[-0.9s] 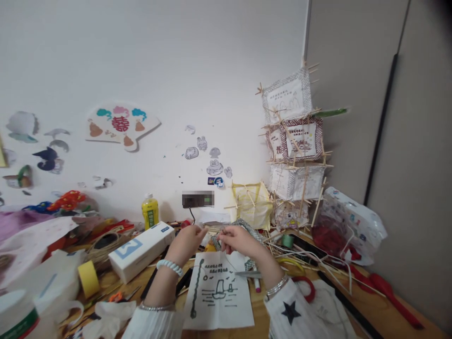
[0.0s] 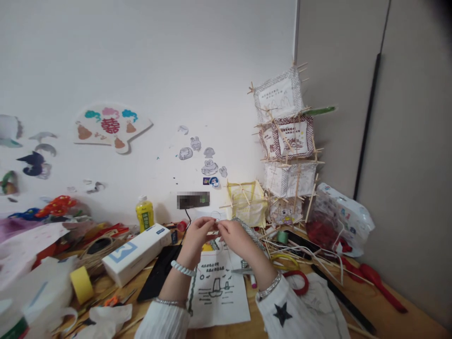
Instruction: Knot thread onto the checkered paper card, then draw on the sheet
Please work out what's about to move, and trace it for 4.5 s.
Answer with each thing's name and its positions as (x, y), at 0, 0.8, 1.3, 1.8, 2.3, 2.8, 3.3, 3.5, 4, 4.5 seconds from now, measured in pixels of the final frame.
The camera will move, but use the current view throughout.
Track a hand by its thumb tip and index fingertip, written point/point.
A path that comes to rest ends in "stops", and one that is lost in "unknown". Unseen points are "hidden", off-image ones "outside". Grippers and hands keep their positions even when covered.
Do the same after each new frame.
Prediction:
thin thread: (216, 223) (216, 225) (220, 227) (226, 228) (218, 225) stops
left hand: (217, 221)/(216, 223) (213, 221)/(209, 225) (221, 223)/(218, 227) (230, 227)/(229, 237) (217, 219)/(216, 226) (212, 217)/(212, 224) (221, 220)/(219, 227) (219, 219)/(217, 227) stops
right hand: (219, 227)/(212, 232) (225, 231)/(221, 234) (224, 237)/(222, 230) (229, 227)/(225, 227) (219, 235)/(219, 226) (241, 230)/(228, 226) (221, 233)/(219, 238) (218, 234)/(220, 239) (215, 234)/(219, 235) (215, 232)/(222, 234)

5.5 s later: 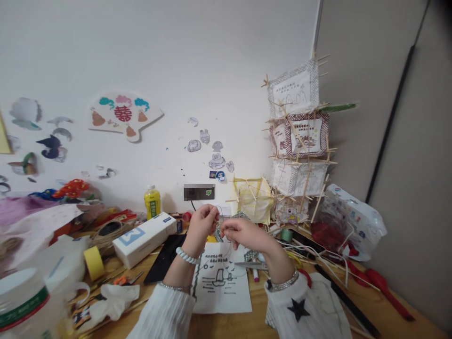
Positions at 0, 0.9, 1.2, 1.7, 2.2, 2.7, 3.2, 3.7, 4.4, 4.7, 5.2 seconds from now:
thin thread: (220, 221) (224, 217) (225, 216) (227, 217) (228, 216) (227, 216) (238, 210) (231, 214) (258, 208) (262, 193) hidden
left hand: (221, 207)/(217, 216) (227, 215)/(227, 205) (223, 216)/(226, 206) (225, 222)/(230, 216) (225, 217)/(227, 221) (222, 215)/(221, 221) (214, 209)/(210, 217) (229, 215)/(228, 217) (255, 240)/(256, 240) (245, 231)/(244, 237) (213, 247)/(211, 250)
right hand: (225, 233)/(223, 238) (224, 222)/(222, 216) (226, 219)/(225, 222) (228, 220)/(229, 224) (229, 216)/(227, 221) (232, 219)/(232, 224) (261, 211)/(259, 212) (233, 217)/(233, 218) (261, 182)/(264, 187) (281, 153)/(283, 157) (290, 208)/(285, 205)

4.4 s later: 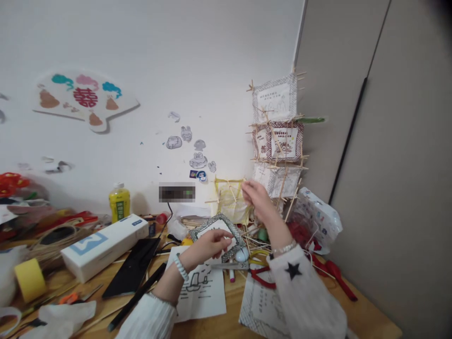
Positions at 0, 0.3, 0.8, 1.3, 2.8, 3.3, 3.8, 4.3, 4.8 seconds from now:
thin thread: (238, 209) (242, 194) hidden hidden hidden hidden hidden hidden hidden
white sheet with boat drawing: (200, 283) (200, 283) (200, 283) (196, 279) (213, 301) (197, 312) (239, 229) outside outside
red and yellow scissors: (247, 267) (247, 267) (247, 267) (245, 263) (239, 246) stops
black marker pen: (138, 297) (138, 297) (138, 297) (138, 297) (138, 297) (141, 285) (167, 282) (171, 270) (198, 277)
left hand: (233, 241)/(234, 241) (223, 233)/(222, 238) (189, 250)/(187, 254) (176, 273)/(174, 264) (198, 310)/(210, 287) (141, 290)/(146, 294) (180, 302)/(174, 285) (170, 277)/(170, 272) (195, 290)/(199, 275)
right hand: (242, 183)/(244, 189) (262, 157)/(263, 161) (267, 209)/(263, 206) (254, 266)/(253, 260) (244, 251)/(243, 240) (216, 327)/(206, 314) (258, 227)/(255, 225) outside/(217, 333) (235, 307)/(223, 273)

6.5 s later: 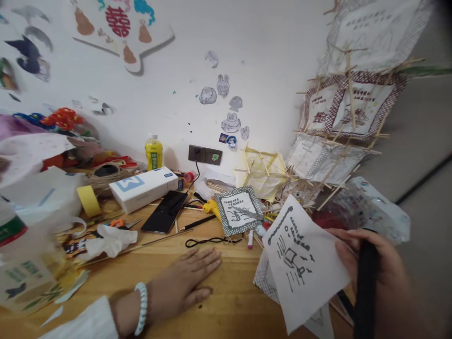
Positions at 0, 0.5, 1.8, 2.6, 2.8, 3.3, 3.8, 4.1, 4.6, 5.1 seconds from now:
white sheet with boat drawing: (300, 262) (235, 281) (233, 251) (240, 286) (241, 283) (241, 276) stops
black marker pen: (366, 287) (294, 286) (277, 247) (280, 251) (251, 251) (257, 254) (256, 266) (256, 264) (257, 261) (259, 251)
left hand: (211, 295)/(227, 263) (188, 243)/(191, 221) (213, 266)/(216, 261) (218, 326)/(230, 285) (217, 319)/(231, 276) (205, 316)/(222, 276) (204, 320)/(221, 277) (207, 318)/(223, 276) stops
right hand: (336, 244)/(345, 234) (281, 250)/(284, 244) (258, 224)/(256, 212) (257, 230)/(251, 217) (226, 244)/(220, 235) (228, 259)/(228, 257) (228, 264)/(224, 263) (229, 263)/(224, 263) (229, 266)/(227, 268) (229, 260)/(230, 264)

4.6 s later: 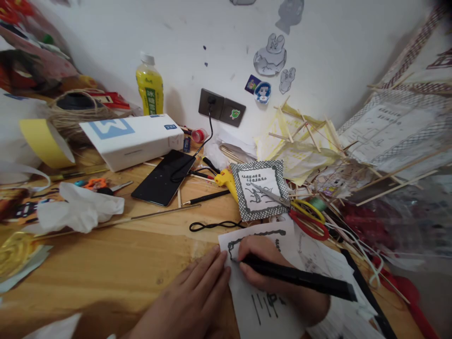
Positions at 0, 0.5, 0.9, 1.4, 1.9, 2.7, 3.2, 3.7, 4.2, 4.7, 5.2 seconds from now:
white sheet with boat drawing: (263, 284) (263, 280) (265, 280) (265, 281) (258, 271) (259, 273) (259, 273) (262, 269) stops
black marker pen: (295, 276) (297, 259) (295, 272) (299, 261) (298, 261) (292, 273) (293, 275) (293, 250) (298, 271) (299, 274) (300, 275)
left hand: (213, 324)/(235, 272) (214, 322)/(237, 270) (213, 322)/(238, 273) (212, 322)/(240, 276) (208, 320)/(233, 266) (210, 322)/(234, 268) (211, 321)/(237, 276) (211, 321)/(239, 282) (212, 319)/(236, 274) (215, 323)/(237, 275) (211, 320)/(238, 281)
right hand: (246, 264)/(244, 266) (245, 255)/(248, 261) (244, 259)/(246, 265) (246, 256)/(249, 261) (245, 255)/(249, 256) (241, 261)/(243, 265) (242, 261)/(244, 267) (247, 249)/(249, 254) (243, 260)/(246, 265) (244, 265)/(247, 272) (245, 268)/(248, 275)

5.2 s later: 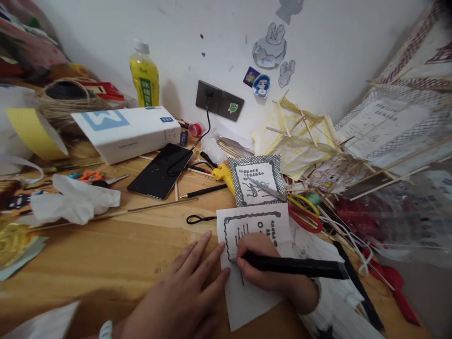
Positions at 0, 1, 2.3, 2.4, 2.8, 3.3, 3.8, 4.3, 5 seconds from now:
white sheet with boat drawing: (257, 262) (252, 252) (252, 252) (253, 251) (252, 252) (252, 253) (255, 262) (257, 271) (260, 270)
black marker pen: (292, 266) (288, 270) (293, 280) (294, 280) (292, 279) (290, 277) (302, 243) (279, 246) (282, 248)
left hand: (207, 308)/(234, 271) (215, 312)/(230, 272) stops
right hand: (240, 260)/(243, 266) (235, 259)/(238, 266) (236, 271)/(238, 277) (236, 275)/(238, 280) (235, 276)/(239, 281) (238, 287)/(241, 289) (250, 231)/(251, 231) (240, 245)/(238, 247) (240, 248)/(238, 252)

